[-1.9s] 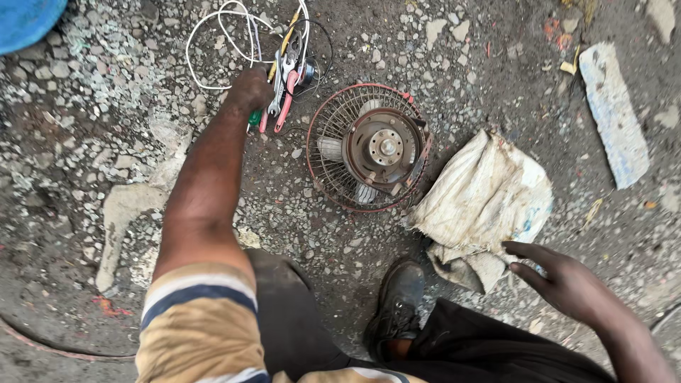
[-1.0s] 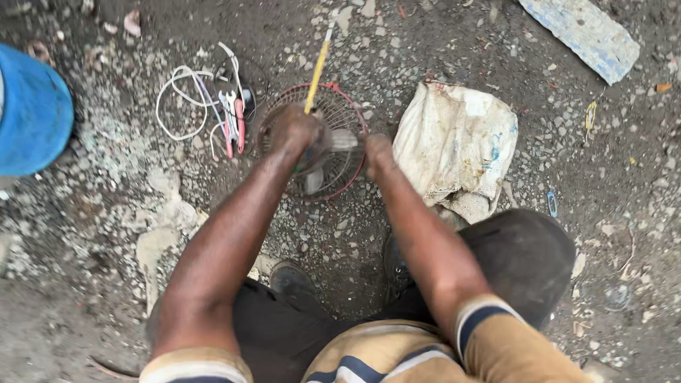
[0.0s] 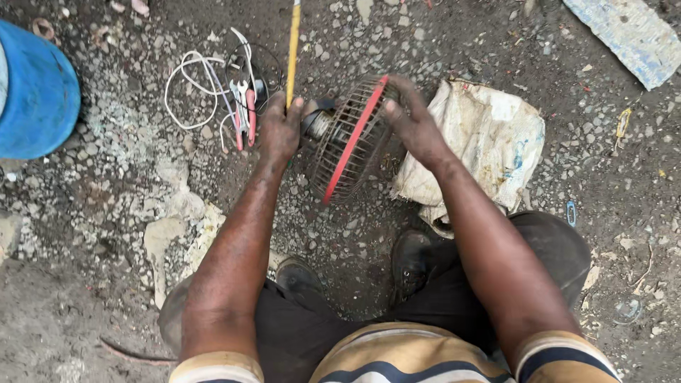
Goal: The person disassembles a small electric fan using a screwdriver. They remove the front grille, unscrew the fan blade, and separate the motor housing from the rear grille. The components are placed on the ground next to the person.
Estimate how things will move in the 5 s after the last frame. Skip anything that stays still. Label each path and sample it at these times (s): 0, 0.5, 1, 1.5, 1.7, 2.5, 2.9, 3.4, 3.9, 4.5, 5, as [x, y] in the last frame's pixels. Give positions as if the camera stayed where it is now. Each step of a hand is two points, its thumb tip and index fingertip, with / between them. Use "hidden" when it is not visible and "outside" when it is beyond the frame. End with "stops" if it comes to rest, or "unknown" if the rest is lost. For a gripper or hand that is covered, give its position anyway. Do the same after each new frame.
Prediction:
long screwdriver with green handle and yellow shaft: [292, 72] [308, 72] [305, 63] [423, 95] [433, 104] [354, 114] [357, 113] [357, 115] [351, 122] [355, 124] [234, 146]
small fan body with motor, blades and rear grille: [332, 130] [352, 119] [325, 112] [342, 125] [340, 119] [324, 99] [351, 88] [352, 90] [346, 92] [346, 93] [347, 101]
red-rimmed front fan grille: [362, 141] [386, 127] [343, 134] [380, 142] [376, 142] [345, 137] [346, 125] [346, 126] [341, 129] stops
left hand: [297, 102]/[291, 108] [316, 95]/[316, 101] [301, 93]/[295, 101] [375, 166]/[377, 134] [365, 155]/[378, 117] [296, 120]/[288, 93] [290, 124]/[279, 79] [282, 127]/[284, 89] [304, 113]/[307, 129] [315, 151]/[303, 141] [188, 197]/[181, 186]
right hand: [385, 106]/[399, 74] [394, 99]/[408, 83] [346, 124]/[341, 89] [428, 74]/[418, 81] [466, 68]/[446, 72] [354, 133]/[346, 108] [364, 129]/[350, 105] [363, 127]/[348, 108] [363, 127]/[346, 116] [355, 134]/[343, 120] [352, 82]/[359, 72]

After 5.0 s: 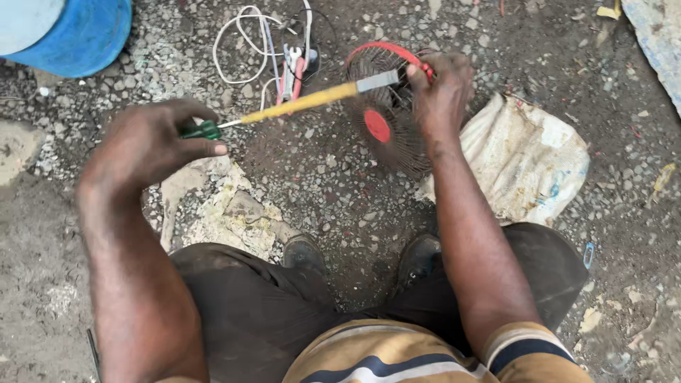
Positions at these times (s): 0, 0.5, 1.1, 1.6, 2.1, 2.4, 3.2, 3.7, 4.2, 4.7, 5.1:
long screwdriver with green handle and yellow shaft: [285, 109] [307, 121] [330, 118] [332, 115] [344, 119] [342, 105] [310, 122] [317, 133] [325, 149] [319, 140] [316, 137]
small fan body with motor, blades and rear grille: [402, 90] [384, 77] [381, 87] [378, 89] [380, 82] [378, 84] [370, 96] stops
red-rimmed front fan grille: [385, 117] [401, 122] [401, 128] [400, 125] [411, 115] [406, 117] [393, 131] stops
left hand: [230, 149]/[224, 137] [263, 155]/[255, 139] [283, 156]/[275, 142] [275, 143]/[271, 137] [306, 149]/[300, 164] [296, 139]/[277, 132] [261, 160]/[235, 149] [253, 174]/[246, 190] [289, 198]/[279, 184] [270, 186]/[244, 185] [263, 189]/[236, 183]
right hand: [410, 73]/[419, 65] [449, 79]/[436, 66] [423, 85]/[435, 71] [426, 79]/[432, 70] [439, 60]/[434, 52] [434, 61]/[426, 50] [414, 81]/[410, 72] [412, 83]/[410, 78] [410, 83]/[410, 81] [417, 84]/[416, 81] [410, 88]/[410, 77]

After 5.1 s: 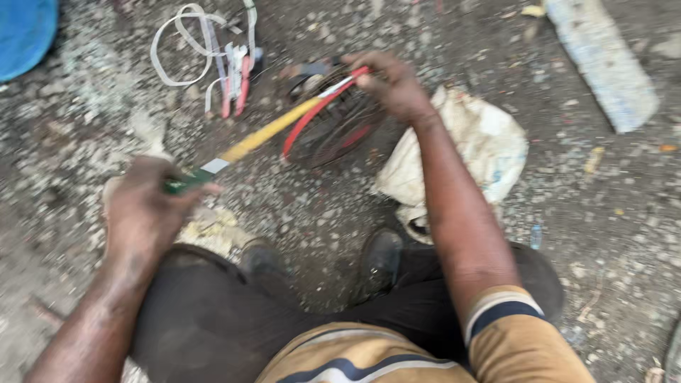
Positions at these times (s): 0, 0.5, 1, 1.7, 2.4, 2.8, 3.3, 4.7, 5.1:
long screwdriver with green handle and yellow shaft: [263, 135] [221, 123] [266, 132] [257, 118] [264, 132] [253, 131] [239, 117] [253, 130] [252, 129]
small fan body with motor, blades and rear grille: [319, 90] [312, 95] [317, 93] [314, 98] [313, 94] [309, 104] [312, 95] stops
left hand: [208, 191]/[178, 186] [182, 165]/[172, 144] [219, 170]/[213, 186] [219, 168]/[186, 148] [223, 178]/[206, 173] [210, 172]/[194, 169] [227, 153]/[202, 147] [191, 166]/[184, 175] [186, 170]/[182, 185]
right hand: [353, 82]/[352, 71] [333, 80]/[328, 63] [354, 76]/[349, 68] [351, 75]/[346, 69] [344, 72]/[337, 64] [340, 75]/[333, 56] [333, 76]/[328, 67] [344, 79]/[343, 70] [347, 78]/[346, 70]

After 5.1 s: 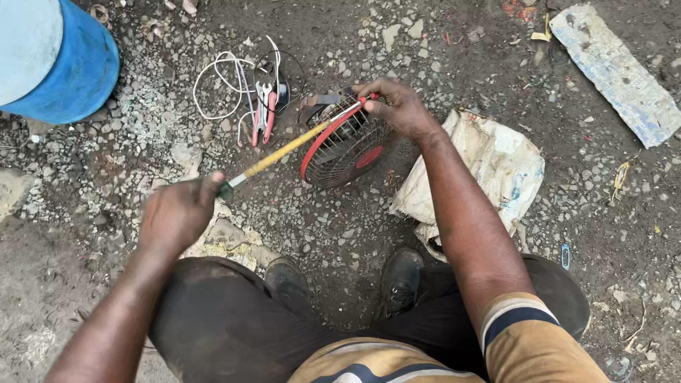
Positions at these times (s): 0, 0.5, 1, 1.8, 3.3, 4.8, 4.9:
long screwdriver with green handle and yellow shaft: [277, 155] [279, 164] [279, 162] [264, 176] [270, 177] stops
small fan body with motor, blades and rear grille: [333, 122] [333, 122] [331, 120] [312, 136] [318, 132] [280, 144] [283, 153]
red-rimmed front fan grille: [355, 150] [355, 150] [354, 149] [329, 165] [395, 175] [493, 102] [502, 98]
left hand: [219, 192]/[214, 207] [226, 187]/[233, 213] [240, 209]/[228, 212] [252, 194]/[248, 202] [310, 98]/[296, 91] [266, 128]/[265, 126] [259, 123]/[265, 125]
right hand: [362, 106]/[361, 99] [362, 106]/[360, 100] [363, 104]/[361, 98] [329, 152]/[329, 132] [456, 191]/[436, 191] [518, 128]/[519, 129] [522, 119]/[522, 127]

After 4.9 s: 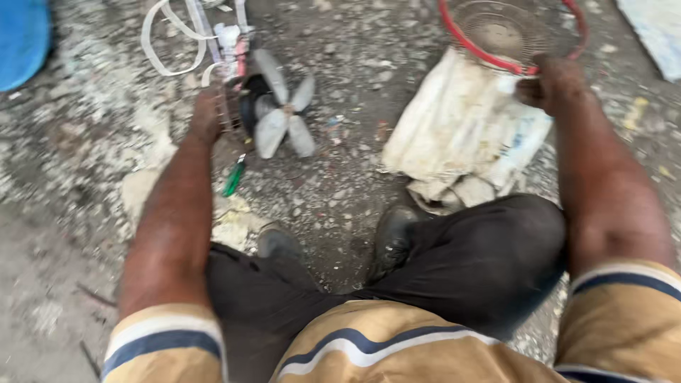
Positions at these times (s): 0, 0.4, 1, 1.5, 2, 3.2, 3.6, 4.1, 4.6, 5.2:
small fan body with motor, blades and rear grille: [261, 110] [283, 106] [322, 99] [320, 95] [310, 122] [338, 118] [359, 108] [344, 117] [324, 129] [337, 120]
left hand: [228, 76]/[236, 78] [253, 94]/[258, 81] [284, 93]/[279, 79] [286, 98]/[278, 88] [286, 126]/[273, 120] [313, 114]/[328, 120] [320, 98]/[341, 109] [310, 100]/[326, 117] [300, 126]/[308, 148] [299, 101]/[295, 104]
right hand: [531, 53]/[530, 62] [455, 48]/[452, 33] [380, 108]/[360, 103] [369, 118]/[361, 112] [324, 132]/[327, 101] [351, 108]/[351, 96] [381, 90]/[375, 96] [355, 105]/[353, 103] [355, 120]/[347, 123] [356, 108]/[344, 112]

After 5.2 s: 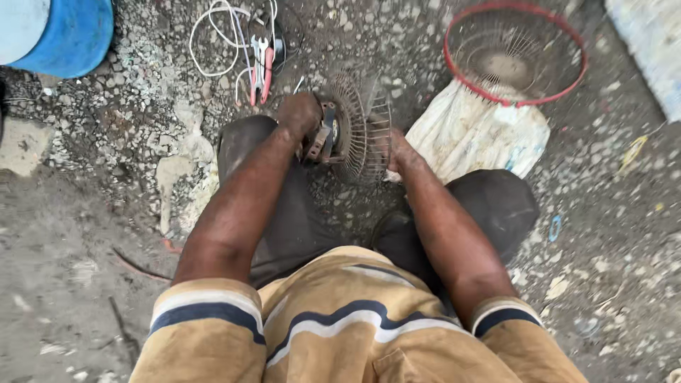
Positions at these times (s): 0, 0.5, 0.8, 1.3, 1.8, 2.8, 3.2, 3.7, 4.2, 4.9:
long screwdriver with green handle and yellow shaft: [297, 88] [297, 88] [297, 88] [297, 88] [297, 88] [273, 75] [304, 88] [313, 102] [296, 92] [318, 105]
small fan body with motor, blades and rear grille: [349, 128] [338, 132] [341, 133] [346, 140] [340, 144] [322, 139] [323, 138] [328, 146] stops
left hand: [317, 107]/[314, 110] [300, 120]/[303, 118] [251, 92]/[253, 91] [276, 85]/[277, 91] [247, 167]/[244, 159] [154, 49]/outside [224, 61]/outside [260, 80]/[290, 59] [272, 79]/[307, 79] [290, 54]/[314, 71]
right hand: [367, 120]/[356, 121] [363, 125]/[362, 134] [364, 120]/[359, 128] [364, 141]/[365, 135] [351, 151]/[363, 126] [349, 131]/[338, 122] stops

